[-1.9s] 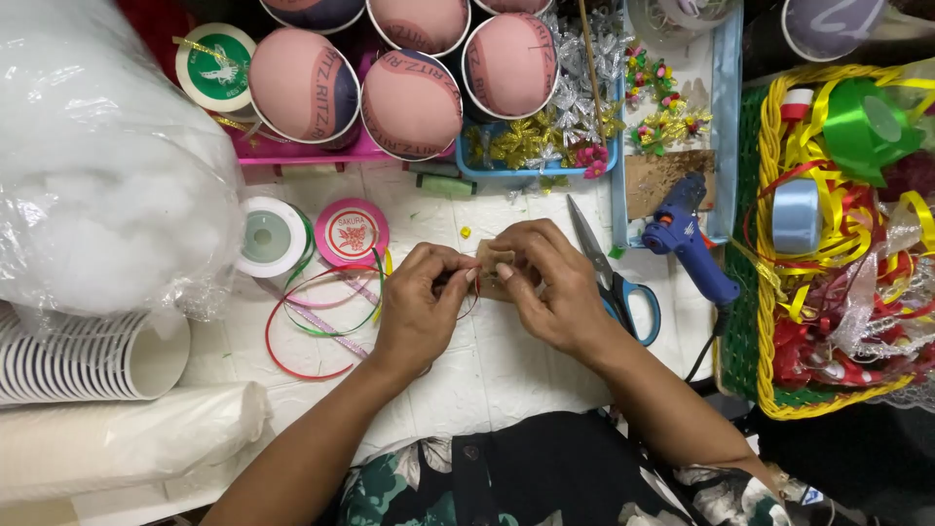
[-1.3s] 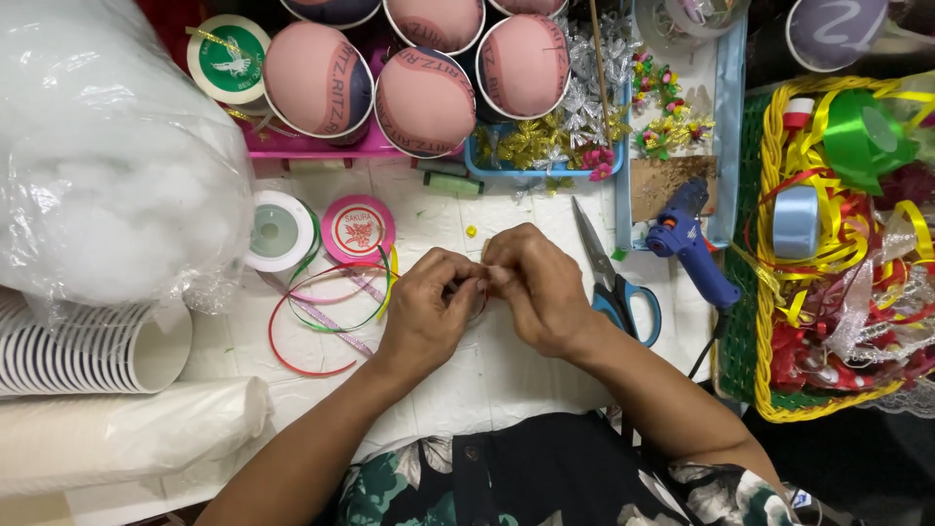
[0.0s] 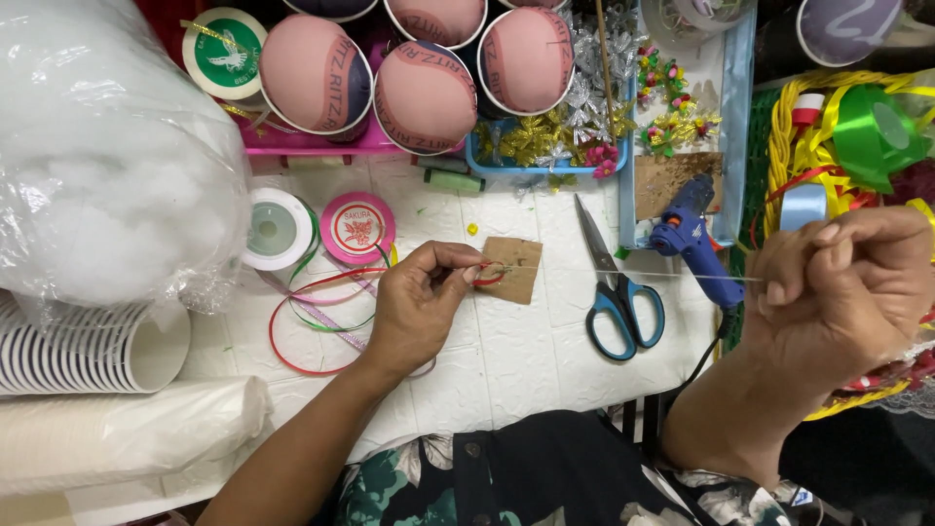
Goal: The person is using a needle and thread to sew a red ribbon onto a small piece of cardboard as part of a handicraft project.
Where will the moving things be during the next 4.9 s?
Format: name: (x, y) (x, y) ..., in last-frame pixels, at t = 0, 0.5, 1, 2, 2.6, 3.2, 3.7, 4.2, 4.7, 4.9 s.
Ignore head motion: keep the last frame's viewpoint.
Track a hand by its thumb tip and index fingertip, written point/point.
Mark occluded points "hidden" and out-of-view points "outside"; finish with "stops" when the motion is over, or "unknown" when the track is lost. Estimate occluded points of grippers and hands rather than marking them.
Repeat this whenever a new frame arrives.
thin red ribbon: (489, 275) (490, 282) (479, 290) (466, 279) (479, 288) (486, 291) (484, 287) (483, 294) (471, 293) (473, 293)
needle with thread: (738, 278) hidden hidden (490, 270) (484, 266) hidden hidden hidden (508, 259) (504, 261)
left hand: (474, 270)/(476, 260) (478, 277)/(480, 267) (468, 265)/(474, 260) (452, 254)/(458, 251) (462, 271)/(471, 265) (476, 280)/(480, 270) (477, 285)/(462, 253) (481, 274)/(475, 264) (465, 267)/(464, 259) (469, 271)/(470, 262)
right hand: (829, 238)/(831, 243) (505, 275)/(503, 273) (482, 292)/(482, 300) (508, 257)/(506, 267) (497, 264)/(491, 265) (489, 269)/(486, 268) (490, 269)/(490, 268) (490, 267)/(487, 269) (542, 238)/(515, 225) (530, 258)/(516, 190)

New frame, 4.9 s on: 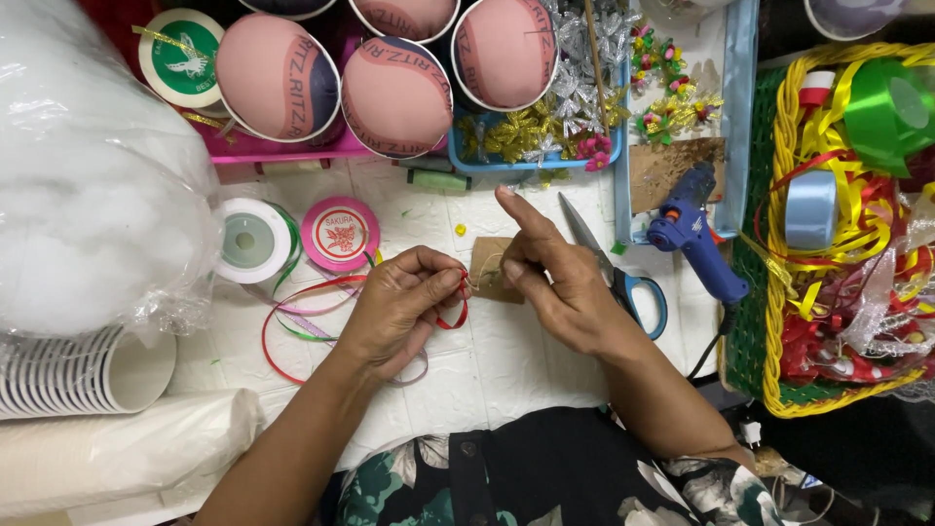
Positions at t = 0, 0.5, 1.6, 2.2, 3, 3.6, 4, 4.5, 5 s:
needle with thread: (489, 267) (479, 283) (481, 277) (478, 277) (474, 280) stops
right hand: (517, 262)/(498, 193) (483, 287)/(471, 258) (509, 272)/(501, 280) (491, 266)/(487, 275) (489, 268)/(483, 280) (488, 269)/(482, 282) stops

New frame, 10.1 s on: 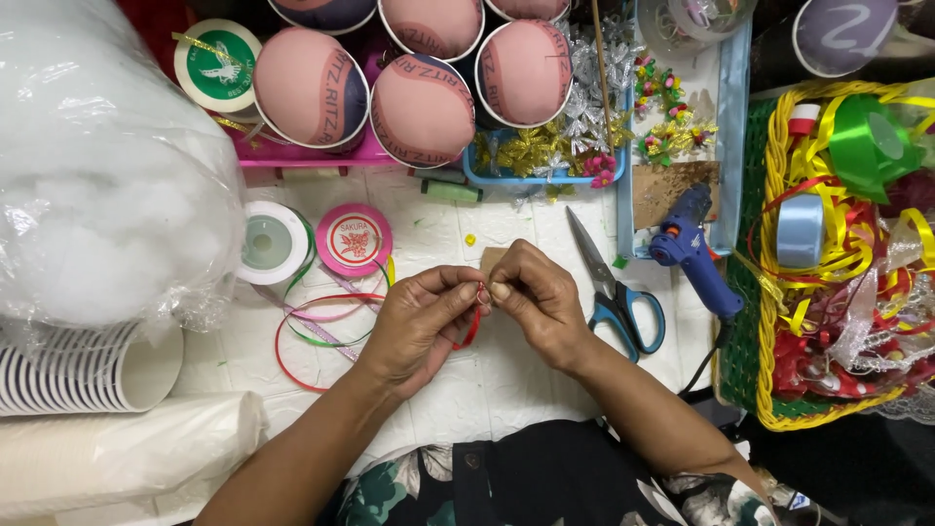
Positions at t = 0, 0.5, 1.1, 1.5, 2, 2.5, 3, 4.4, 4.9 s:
thin red ribbon: (478, 311) (486, 307) (504, 299) (505, 298) (495, 298) (449, 293) (442, 295) (459, 300) (465, 302)
needle with thread: (486, 288) (490, 284) (497, 278) (501, 274) (507, 269) hidden hidden (468, 269) (504, 263)
small brown cardboard square: (491, 259) (491, 259) (491, 259) (491, 259) (491, 259) (486, 280) (460, 291) (481, 300) (481, 300)
left hand: (478, 289)/(486, 276) (480, 283)/(488, 271) (497, 278)/(504, 266) (498, 280)/(505, 267) (490, 272)/(495, 258) (440, 256)/(444, 240) (432, 257)/(436, 240) (458, 268)/(459, 255) (457, 265)/(459, 254)
right hand: (495, 281)/(492, 296) (497, 289)/(494, 286) (518, 280)/(511, 283) (517, 280)/(510, 279) (515, 273)/(513, 267) (506, 315)/(496, 295) (466, 244)/(475, 241) (478, 256)/(476, 267) (539, 237)/(539, 231)

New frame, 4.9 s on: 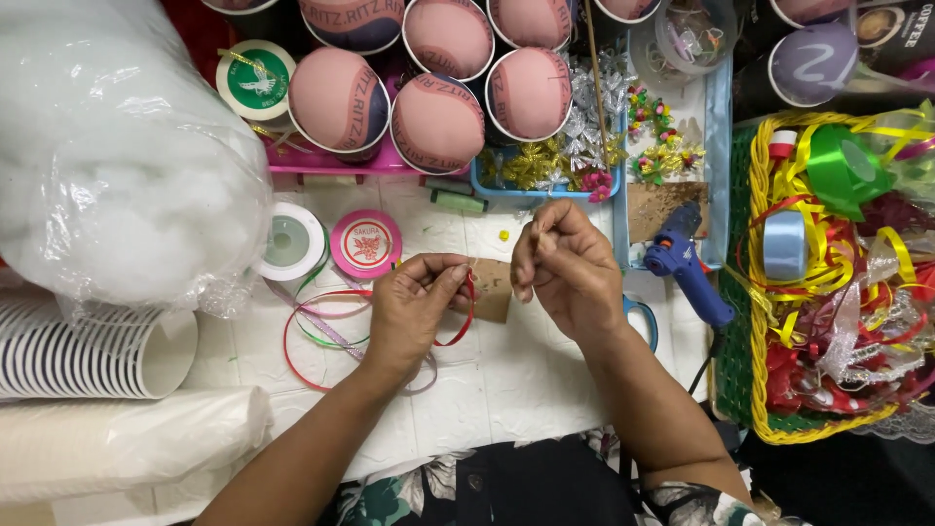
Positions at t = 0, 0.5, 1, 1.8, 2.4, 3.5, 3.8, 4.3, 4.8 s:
thin red ribbon: (469, 304) (461, 300) (447, 295) (459, 302) (455, 297) (459, 301) stops
needle with thread: (508, 263) (573, 255) (632, 242) (473, 268) (479, 259) (472, 273) stops
left hand: (463, 268)/(465, 259) (450, 262)/(453, 253) (433, 253)/(437, 245) (448, 274)/(456, 265) (444, 263)/(452, 254) (453, 272)/(462, 266) (455, 275)/(463, 270) stops
right hand: (541, 239)/(541, 234) (609, 235)/(608, 193) (682, 216)/(702, 192) (487, 277)/(484, 175) (496, 250)/(493, 260) (486, 262)/(475, 266) stops

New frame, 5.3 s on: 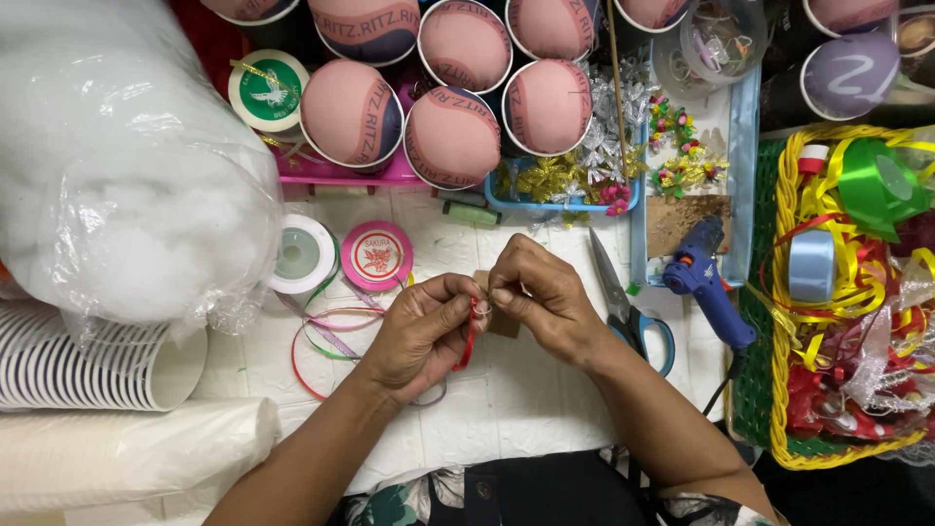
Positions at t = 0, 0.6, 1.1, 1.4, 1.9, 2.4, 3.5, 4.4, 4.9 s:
thin red ribbon: (472, 324) (473, 323) (473, 322) (475, 320) (492, 317) (498, 314) (487, 310) stops
left hand: (471, 299)/(478, 292) (473, 297)/(478, 290) (473, 295)/(480, 287) (470, 295)/(478, 285) (489, 292)/(495, 280) (491, 291)/(497, 279) (481, 288)/(489, 278) stops

